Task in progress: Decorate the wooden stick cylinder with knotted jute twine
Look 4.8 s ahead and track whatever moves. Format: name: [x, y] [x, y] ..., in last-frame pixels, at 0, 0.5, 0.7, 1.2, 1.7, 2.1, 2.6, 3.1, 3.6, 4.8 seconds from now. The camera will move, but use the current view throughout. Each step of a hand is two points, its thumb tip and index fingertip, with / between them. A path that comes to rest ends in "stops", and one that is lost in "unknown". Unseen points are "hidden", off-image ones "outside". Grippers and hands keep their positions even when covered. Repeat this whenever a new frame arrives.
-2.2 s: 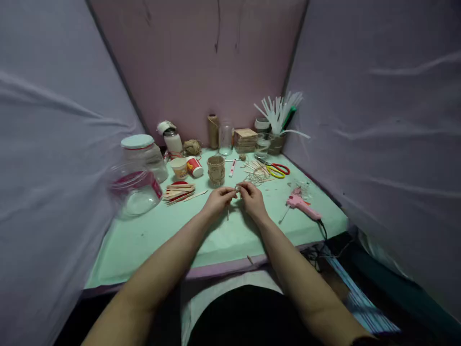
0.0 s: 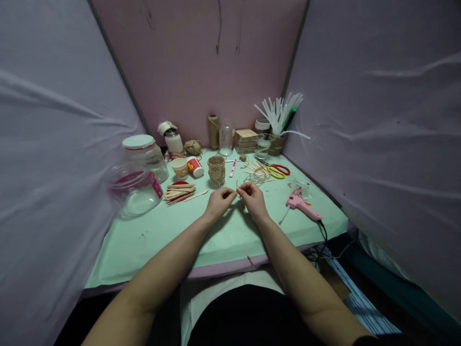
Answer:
right hand: [238, 189]/[241, 189] [236, 190]/[241, 187] [236, 192]/[240, 187] [238, 193]/[242, 188] [237, 192]/[242, 189] [237, 190]/[243, 188] [239, 190]/[236, 192] [235, 193]/[235, 195] [239, 187]/[239, 192] [237, 190]/[238, 192]

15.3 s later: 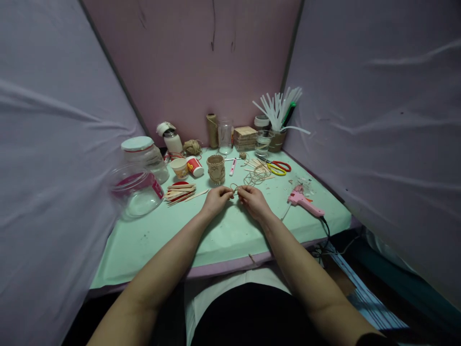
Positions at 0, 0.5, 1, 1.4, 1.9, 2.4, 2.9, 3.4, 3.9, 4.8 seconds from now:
left hand: [232, 193]/[234, 194] [239, 196]/[236, 196] [243, 205]/[238, 196] [239, 194]/[236, 193] [240, 193]/[237, 196] [240, 192]/[236, 197] [237, 191]/[235, 193] [233, 191]/[234, 193] [233, 190]/[234, 192] [236, 191]/[237, 196]
right hand: [236, 188]/[239, 193] [238, 189]/[240, 192] [238, 188]/[239, 192] [240, 188]/[240, 187] [240, 188]/[236, 191] [243, 187]/[240, 190] [246, 189]/[242, 183] [237, 191]/[233, 190] [236, 189]/[237, 191] [239, 188]/[241, 188]

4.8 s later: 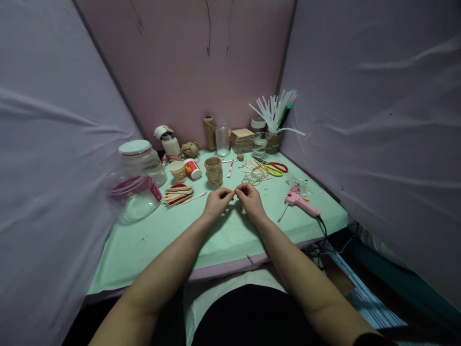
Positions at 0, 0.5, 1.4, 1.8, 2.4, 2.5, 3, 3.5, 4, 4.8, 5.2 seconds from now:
right hand: [236, 189]/[238, 189] [235, 189]/[239, 187] [234, 190]/[239, 189] [235, 191]/[234, 192] [231, 197]/[231, 198] [232, 196]/[232, 196] [233, 190]/[233, 191] [240, 186]/[240, 191] [236, 190]/[236, 192] [234, 193]/[235, 197] [237, 191]/[237, 193]

